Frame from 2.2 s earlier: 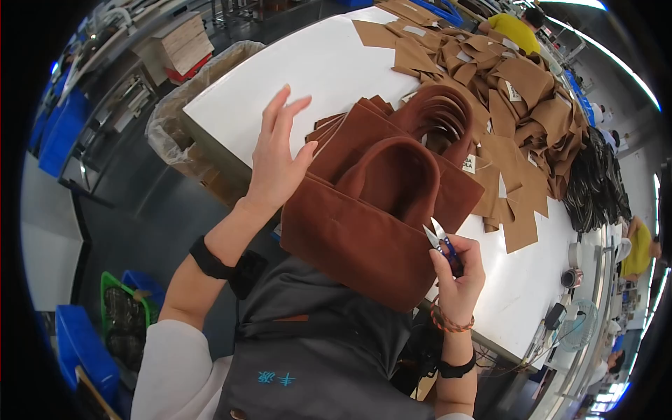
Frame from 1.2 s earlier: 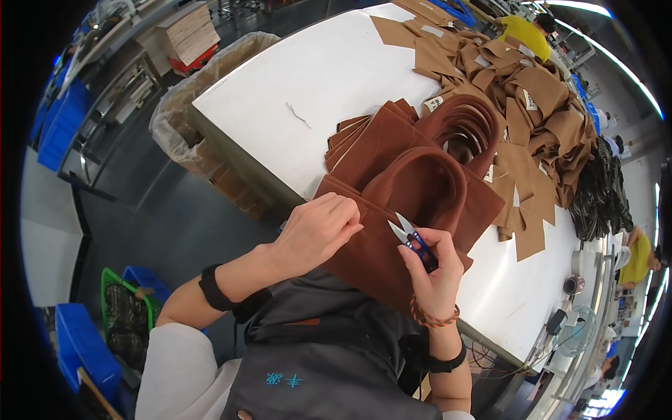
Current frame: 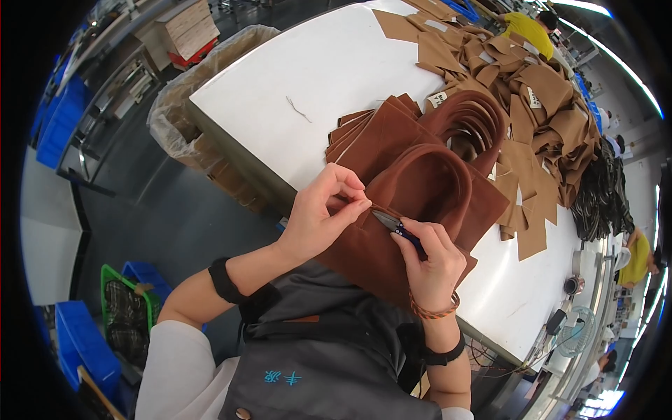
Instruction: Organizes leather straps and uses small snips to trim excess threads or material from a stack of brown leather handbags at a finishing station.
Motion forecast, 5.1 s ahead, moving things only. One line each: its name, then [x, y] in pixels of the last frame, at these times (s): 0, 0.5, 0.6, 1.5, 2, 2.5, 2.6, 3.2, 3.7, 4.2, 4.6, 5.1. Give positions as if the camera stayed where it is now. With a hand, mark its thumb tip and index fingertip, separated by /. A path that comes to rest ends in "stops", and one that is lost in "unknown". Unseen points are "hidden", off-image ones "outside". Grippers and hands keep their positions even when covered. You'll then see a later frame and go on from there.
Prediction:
blue thread snips: [399, 228] [396, 224] [413, 225] [381, 214] [472, 272] [478, 261] [461, 259] [515, 277] [446, 266] [439, 266] stops
brown leather bag panel with handle: [386, 241] [386, 241] [383, 242] [374, 237] [377, 232] [371, 228] [375, 229] [400, 253] [384, 255] stops
left hand: [364, 204]/[355, 189] [365, 204]/[357, 188] [354, 187]/[345, 172] [355, 182]/[350, 165] [284, 131]/[292, 99] [432, 260]/[435, 245] [437, 250]/[432, 245] [369, 204]/[356, 197] [409, 263]/[426, 241] [414, 259]/[419, 252] [412, 258]/[415, 252] [410, 255]/[411, 249]
right hand: [399, 233]/[409, 225] [399, 230]/[407, 222] [411, 230]/[421, 222] [387, 221]/[394, 211] [452, 260]/[465, 255] [454, 250]/[456, 245] [441, 249]/[445, 241] [499, 259]/[498, 254] [428, 265]/[441, 260] [421, 269]/[435, 267] stops

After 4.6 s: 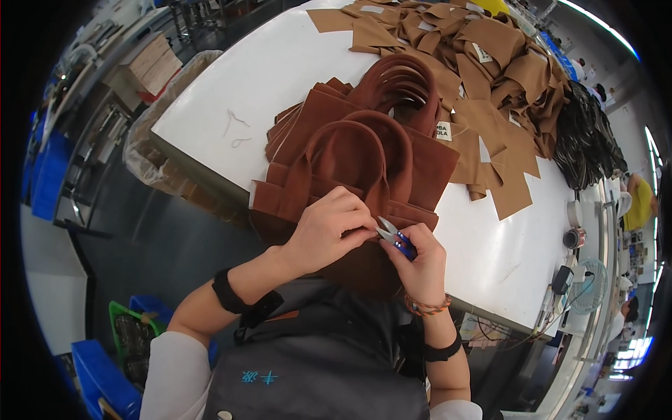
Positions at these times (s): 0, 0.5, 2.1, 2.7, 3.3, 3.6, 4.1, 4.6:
blue thread snips: [396, 238] [399, 238] [392, 243] [339, 223] [331, 217] [326, 230] stops
brown leather bag panel with handle: [337, 235] [337, 236] [337, 234] [328, 228] stops
left hand: [369, 235]/[368, 227] [366, 232]/[364, 226] [366, 222]/[363, 220] [295, 213]/[284, 196] [290, 210]/[283, 207] [292, 228]/[289, 215] [294, 227]/[291, 209] [295, 226]/[291, 206]
right hand: [384, 243]/[396, 239] [386, 241]/[398, 236] [392, 248]/[400, 237] [339, 228]/[347, 216] [330, 221]/[335, 211] [328, 237]/[333, 224] [324, 231]/[329, 219] [324, 237]/[327, 226]

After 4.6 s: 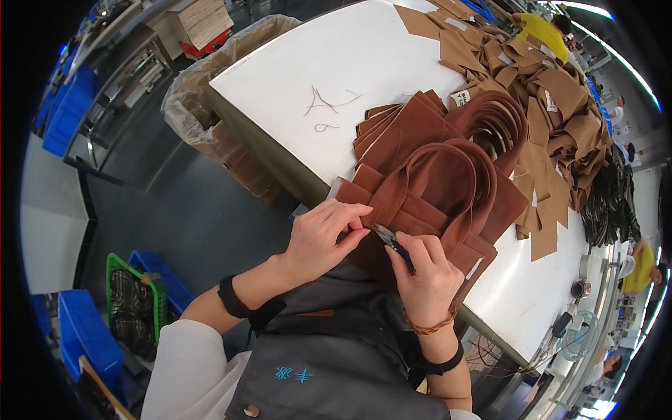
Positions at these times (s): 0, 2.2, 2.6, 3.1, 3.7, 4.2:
blue thread snips: [394, 243] [578, 304] [491, 280] [478, 264] [450, 271] [450, 272]
brown leather bag panel with handle: [399, 244] [510, 291] stops
left hand: [363, 229]/[368, 209] [434, 262]/[458, 213] [431, 247]/[445, 218] [439, 250]/[438, 246] [434, 250]/[432, 232] [434, 253]/[431, 235]
right hand: [393, 248]/[402, 238] [571, 292]/[568, 296] [484, 273]/[492, 274] [466, 263]/[478, 260] [450, 275]/[461, 267] [449, 275]/[458, 268]

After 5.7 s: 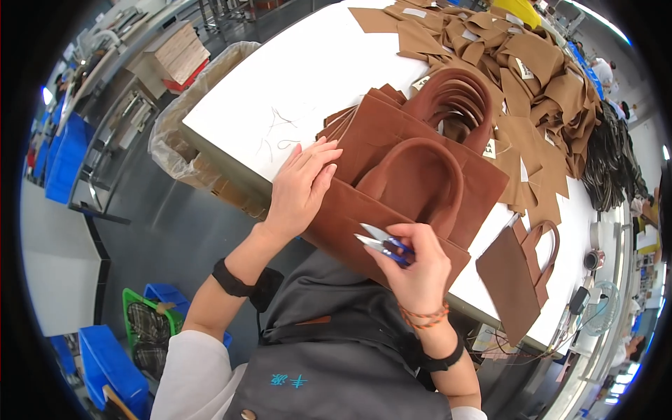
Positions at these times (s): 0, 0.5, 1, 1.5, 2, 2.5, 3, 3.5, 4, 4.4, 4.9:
blue thread snips: [386, 245] [386, 215] [398, 222] [394, 218] [391, 226] [382, 227] [474, 239] [470, 246] [452, 251] [483, 248] [463, 266]
brown leather bag panel with handle: [380, 231] [376, 235] [377, 233] [378, 232] [376, 233] [378, 232] [381, 232] [367, 231] [369, 229] [435, 363] [398, 253]
left hand: [332, 170]/[337, 153] [360, 222]/[362, 206] [364, 193]/[353, 197] [363, 194]/[356, 198] [365, 197]/[354, 203] [365, 199]/[356, 205] [293, 144]/[297, 114] [434, 239]/[438, 187] [424, 228]/[431, 172] [416, 353]/[448, 138] [378, 196]/[394, 160]
right hand: [376, 246]/[396, 230] [373, 223]/[383, 221] [391, 225]/[404, 215] [390, 222]/[400, 214] [387, 229]/[396, 222] [385, 232]/[393, 223] [455, 237]/[470, 234] [455, 241]/[456, 245] [434, 253]/[433, 253] [461, 242]/[461, 247] [440, 271]/[458, 266]

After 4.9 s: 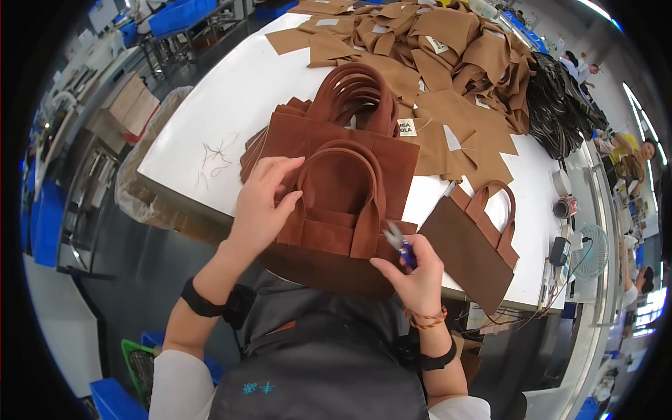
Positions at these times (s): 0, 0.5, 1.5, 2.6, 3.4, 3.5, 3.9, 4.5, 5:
blue thread snips: [402, 246] [398, 250] [386, 261] [339, 241] [326, 236] [326, 235] [326, 246] stops
left hand: [299, 199]/[304, 163] [358, 246]/[357, 242] [350, 242]/[351, 242] [297, 237]/[291, 220] [296, 223]/[290, 222] [294, 224]/[288, 223] [296, 262]/[288, 251] [298, 252]/[292, 251] [293, 255]/[288, 254]
right hand: [380, 256]/[397, 247] [384, 255]/[399, 244] [382, 266]/[391, 256] [335, 245]/[343, 234] [326, 239]/[331, 230] [325, 239]/[330, 229] [326, 251]/[330, 239] stops

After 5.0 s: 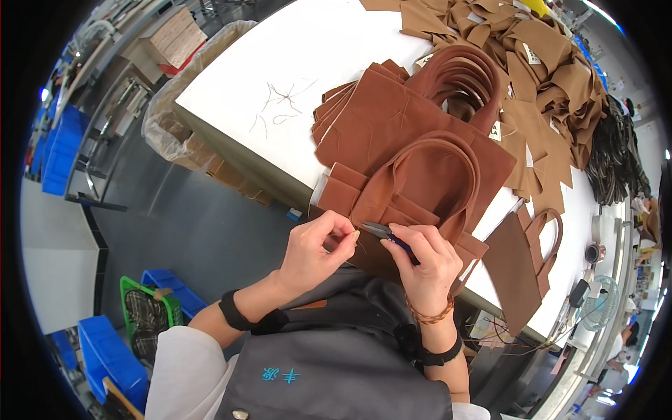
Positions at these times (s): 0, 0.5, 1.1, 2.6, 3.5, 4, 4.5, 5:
blue thread snips: [390, 235] [383, 235] [460, 232] [595, 275] [464, 253] [439, 266] [434, 265] [448, 258]
brown leather bag panel with handle: [393, 231] [393, 231] [384, 232] [518, 267] [534, 275] stops
left hand: [352, 234]/[347, 232] [352, 232]/[349, 231] [333, 157]/[360, 124] [356, 170]/[371, 152] [416, 243]/[414, 237] [418, 244]/[411, 237] [418, 248]/[412, 237] [428, 231]/[424, 223]
right hand: [387, 241]/[398, 230] [386, 241]/[397, 231] [454, 230]/[463, 233] [592, 265]/[590, 266] [452, 257]/[466, 251] [435, 270]/[448, 263] [433, 270]/[445, 263] [442, 260]/[455, 254]

